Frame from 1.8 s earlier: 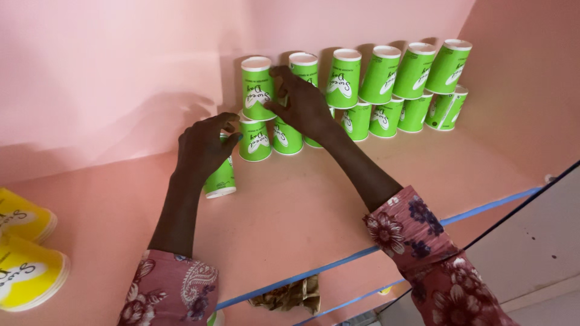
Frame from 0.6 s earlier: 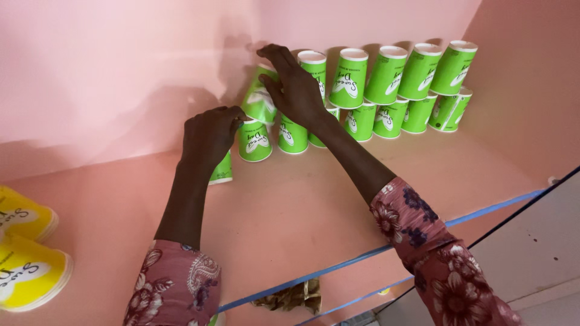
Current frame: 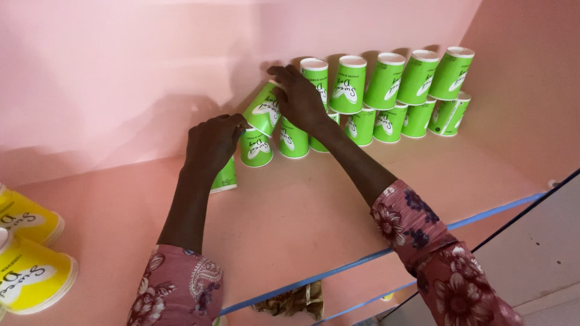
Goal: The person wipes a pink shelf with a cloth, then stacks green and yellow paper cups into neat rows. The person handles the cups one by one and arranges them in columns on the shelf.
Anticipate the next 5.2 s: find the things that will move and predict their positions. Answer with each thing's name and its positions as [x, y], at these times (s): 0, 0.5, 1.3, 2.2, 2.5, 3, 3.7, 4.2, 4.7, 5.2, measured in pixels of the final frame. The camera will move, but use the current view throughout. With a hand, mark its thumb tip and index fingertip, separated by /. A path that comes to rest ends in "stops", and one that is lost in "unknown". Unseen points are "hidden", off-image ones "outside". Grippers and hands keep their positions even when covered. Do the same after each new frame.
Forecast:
green paper cup: [264, 109] [264, 84] [278, 95] stops
green paper cup: [223, 174] [225, 174] [232, 176] [226, 148] [231, 115] [246, 104] [240, 129] [225, 145] [227, 145] [229, 150]
green paper cup: hidden hidden hidden hidden hidden [203, 108] [151, 82] [161, 79] [178, 84] [207, 84]
left hand: [242, 129]/[242, 126] [242, 132]/[245, 126] [252, 135]/[248, 120] [204, 109]/[203, 109] [194, 107]/[190, 96] [207, 118]/[189, 91] [176, 94]/[141, 93] [181, 91]/[156, 93] [197, 97]/[171, 93] [218, 107]/[201, 89]
right hand: [275, 89]/[270, 69] [286, 68]/[273, 57] [282, 80]/[271, 68] [231, 174]/[218, 128] [243, 129]/[240, 96] [246, 118]/[257, 77] [233, 137]/[233, 96] [220, 147]/[220, 119] [220, 144]/[221, 113] [213, 129]/[229, 65]

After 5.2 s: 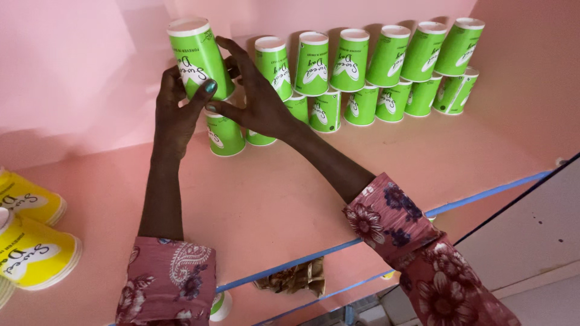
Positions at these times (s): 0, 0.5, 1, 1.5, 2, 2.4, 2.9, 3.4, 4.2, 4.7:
green paper cup: [200, 61] [233, 70] [233, 74] [228, 78] [223, 77] [229, 73] stops
left hand: [212, 86]/[194, 67] [240, 113]/[205, 64] [232, 129]/[206, 85] [238, 122]/[205, 81] [235, 121]/[201, 81] [229, 135]/[199, 85] [230, 136]/[201, 85] [234, 136]/[203, 80] [169, 111]/[133, 62] outside
right hand: [208, 109]/[221, 38] [224, 86]/[244, 32] [227, 90]/[245, 42] [223, 94]/[240, 45] [232, 90]/[232, 65] [237, 137]/[225, 134] [237, 142]/[227, 133] [240, 144]/[228, 135] [238, 166]/[235, 158] [244, 171]/[237, 162]

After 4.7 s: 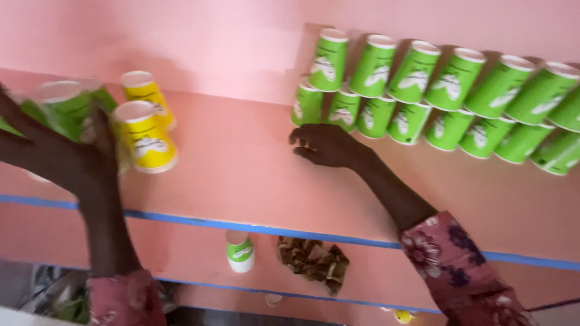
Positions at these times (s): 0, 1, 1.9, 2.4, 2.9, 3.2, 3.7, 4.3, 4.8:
green paper cup: [23, 118] [23, 130] [271, 128] [330, 85] [259, 90] [263, 97] [261, 103] [260, 96] [249, 100]
green paper cup: hidden hidden hidden [257, 97] [225, 71] [232, 77] [242, 83] [234, 78] [250, 77]
stack of green and yellow paper cups: [32, 136] [35, 146] [262, 144] [248, 112] [224, 89] [228, 93] [235, 99] [232, 97] [241, 104]
left hand: [94, 118]/[13, 102] [64, 143]/outside [268, 166]/[274, 114] [259, 130]/[242, 101] [246, 99]/[212, 80] [249, 107]/[219, 82] [252, 116]/[226, 87] [254, 106]/[224, 83] [259, 119]/[236, 83]
right hand: [298, 153]/[295, 143] [315, 142]/[314, 131] [280, 145]/[284, 103] [339, 94]/[368, 53] [260, 98]/[271, 59] [266, 106]/[273, 78] [265, 104]/[272, 75] [268, 90]/[271, 63] [251, 79]/[267, 50]

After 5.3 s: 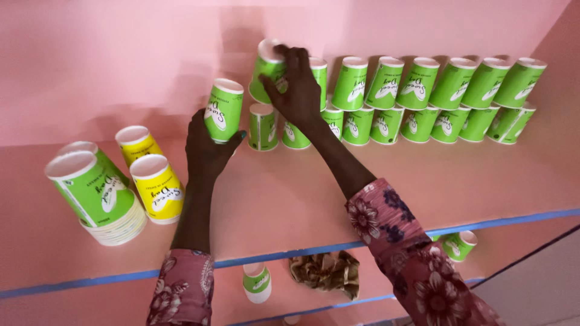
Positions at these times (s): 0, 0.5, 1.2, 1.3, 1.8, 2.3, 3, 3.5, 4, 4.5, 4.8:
green paper cup: [268, 72] [264, 82] [252, 81] [254, 83] [258, 102] [260, 104] [253, 77] [266, 87] [275, 78] stops
green paper cup: [224, 110] [217, 114] [216, 114] [216, 114] [215, 114] [211, 113] [216, 111] [217, 112] [220, 114] [234, 105] [231, 92]
left hand: [244, 136]/[208, 109] [243, 141]/[213, 111] [241, 139]/[213, 110] [241, 139]/[210, 109] [241, 141]/[209, 110] [240, 140]/[206, 109] [239, 142]/[205, 110] [239, 142]/[205, 110] [242, 142]/[209, 109] [245, 147]/[217, 112] [244, 143]/[220, 114]
right hand: [261, 75]/[279, 43] [263, 85]/[277, 60] [245, 88]/[249, 58] [252, 84]/[260, 56] [255, 82]/[261, 60] [273, 79]/[284, 75] [266, 58]/[271, 51] [272, 67]/[274, 55] [221, 88]/[232, 57] [236, 95]/[237, 71] [238, 79]/[241, 53]

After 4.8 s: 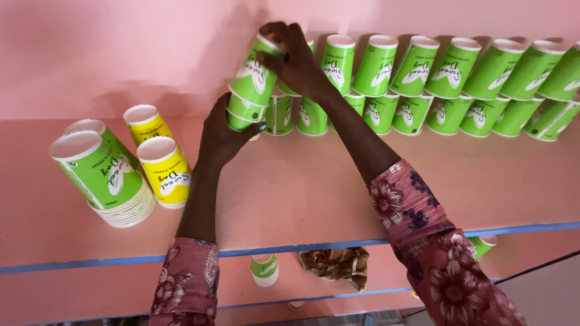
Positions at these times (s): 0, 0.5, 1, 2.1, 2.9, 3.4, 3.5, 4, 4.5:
green paper cup: [257, 71] [253, 60] [251, 115] [257, 113] stops
green paper cup: hidden [186, 57] [210, 60] [214, 63] [250, 71] [265, 48] [266, 54] [263, 62] [267, 61]
green paper cup: hidden hidden hidden hidden hidden [215, 72] [214, 75] [238, 86] [233, 83]
stack of green and yellow paper cups: [244, 114] [203, 97] [219, 102] [219, 104] [245, 110] [218, 94] [221, 96] [246, 107] [242, 106]
left hand: [264, 127]/[240, 94] [227, 88]/[181, 72] [243, 94]/[201, 73] [245, 97]/[205, 76] [266, 112]/[229, 76] [242, 93]/[196, 70] [238, 92]/[204, 75] [247, 97]/[236, 94] [246, 96]/[230, 89]
right hand: [260, 57]/[265, 29] [258, 67]/[265, 37] [247, 117]/[247, 83] [278, 128]/[276, 123] [245, 60]/[249, 29] [259, 40]/[270, 12] [258, 50]/[267, 23] [256, 58]/[264, 33] [263, 62]/[267, 26]

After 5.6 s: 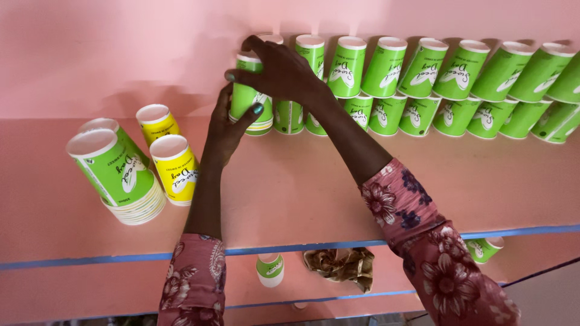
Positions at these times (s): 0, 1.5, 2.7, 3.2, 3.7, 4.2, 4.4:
green paper cup: [250, 87] [244, 53] [285, 31] [527, 73] [550, 128] [576, 112] [576, 120]
stack of green and yellow paper cups: [253, 118] [222, 89] [220, 86] [306, 86] [394, 87] [418, 121] [420, 126]
left hand: [257, 108]/[244, 81] [221, 93]/[222, 86] [185, 100]/[190, 94] [243, 85]/[247, 73] [362, 91]/[361, 73] [388, 118]/[392, 110] [387, 119]/[394, 109]
right hand: [229, 76]/[246, 48] [242, 49]/[246, 5] [282, 25]/outside [507, 69]/[570, 35] [528, 128]/outside [526, 119]/outside [460, 142]/[477, 107]

